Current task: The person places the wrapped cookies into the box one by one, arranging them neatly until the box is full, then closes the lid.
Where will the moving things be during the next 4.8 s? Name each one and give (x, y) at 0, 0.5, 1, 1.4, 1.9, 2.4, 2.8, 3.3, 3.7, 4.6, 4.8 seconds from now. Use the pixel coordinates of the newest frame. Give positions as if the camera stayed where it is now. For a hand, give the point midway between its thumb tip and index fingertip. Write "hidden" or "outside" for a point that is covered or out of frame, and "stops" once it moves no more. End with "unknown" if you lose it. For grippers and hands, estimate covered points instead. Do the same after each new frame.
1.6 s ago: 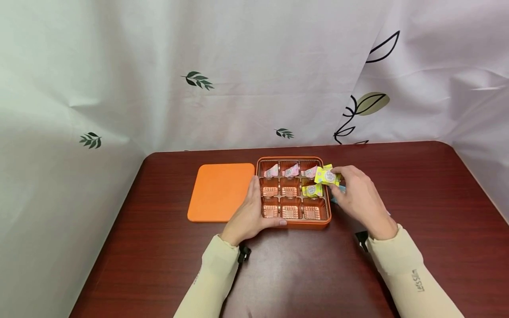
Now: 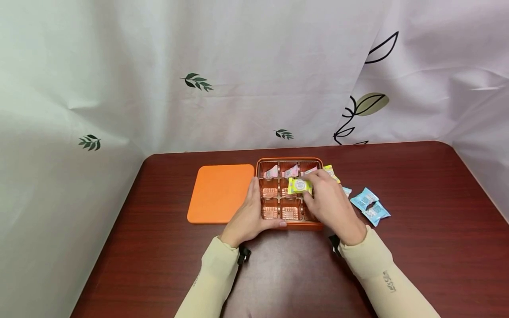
yellow wrapped cookie: (300, 185) (293, 188) (290, 189) stops
right hand: (301, 186) (296, 187) (291, 190) (289, 190) (288, 193) (287, 193) (289, 196) (289, 198) (288, 194) (313, 168) (326, 165)

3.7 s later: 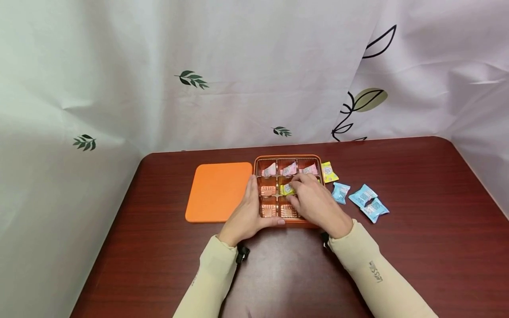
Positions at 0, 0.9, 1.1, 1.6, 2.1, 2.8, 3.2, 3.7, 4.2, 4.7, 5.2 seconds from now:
yellow wrapped cookie: (328, 172) (328, 172) (328, 172) (327, 175) (327, 178) (329, 183) (332, 183) (335, 172) (336, 163) (326, 166) (313, 169)
right hand: (286, 192) (311, 165) (324, 163) (327, 173) (329, 178) (331, 176) (340, 181) (337, 175) (338, 167) (327, 169) (316, 172)

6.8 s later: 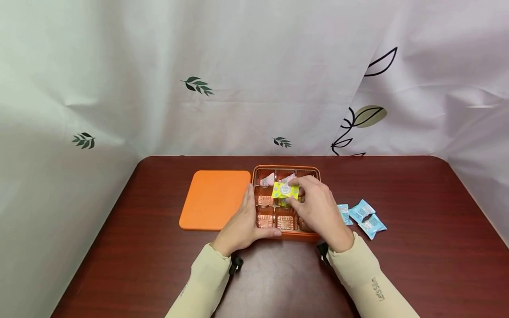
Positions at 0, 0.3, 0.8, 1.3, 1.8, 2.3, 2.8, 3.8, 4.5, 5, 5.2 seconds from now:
yellow wrapped cookie: (285, 190) (279, 192) (272, 194) (268, 196) stops
right hand: (285, 194) (279, 195) (270, 196) (265, 198) (262, 199) (262, 199) (261, 201) (268, 208) (263, 195) stops

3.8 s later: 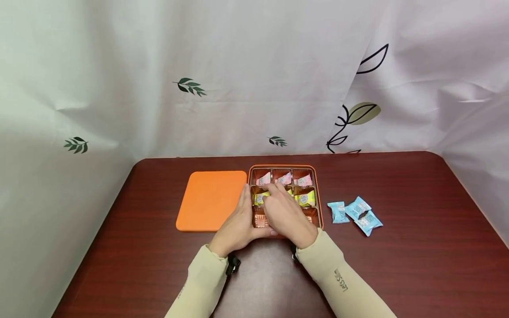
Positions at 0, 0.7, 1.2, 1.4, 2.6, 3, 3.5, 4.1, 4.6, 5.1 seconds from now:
right hand: (265, 207) (259, 195) (261, 195) (262, 194) (295, 190) (311, 193) (331, 202) (336, 209) (335, 216) (335, 218)

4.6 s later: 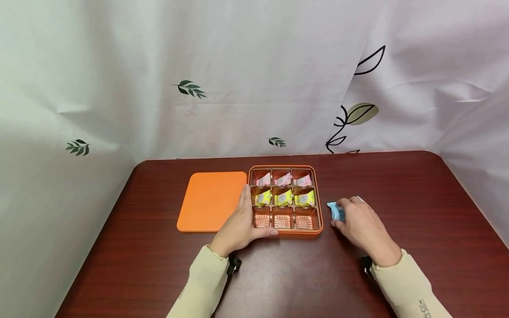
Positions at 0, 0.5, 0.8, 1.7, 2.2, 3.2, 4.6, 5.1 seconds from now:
blue wrapped cookie: (337, 211) (336, 211) (334, 209) (332, 202) (334, 199) (333, 191) (319, 202) (314, 205)
right hand: (334, 216) (335, 217) (334, 213) (335, 200) (339, 200) (336, 193) (322, 203) (316, 210)

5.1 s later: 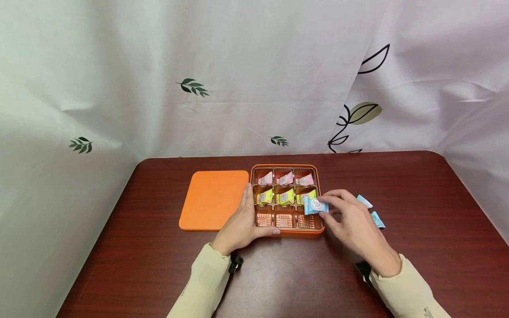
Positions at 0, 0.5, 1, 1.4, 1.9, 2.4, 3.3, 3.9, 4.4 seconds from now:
blue wrapped cookie: (316, 205) (313, 211) (310, 214) (308, 217) (306, 218) stops
right hand: (318, 209) (314, 216) (311, 219) (308, 221) (305, 221) (303, 222) (302, 222) (300, 228) (303, 231)

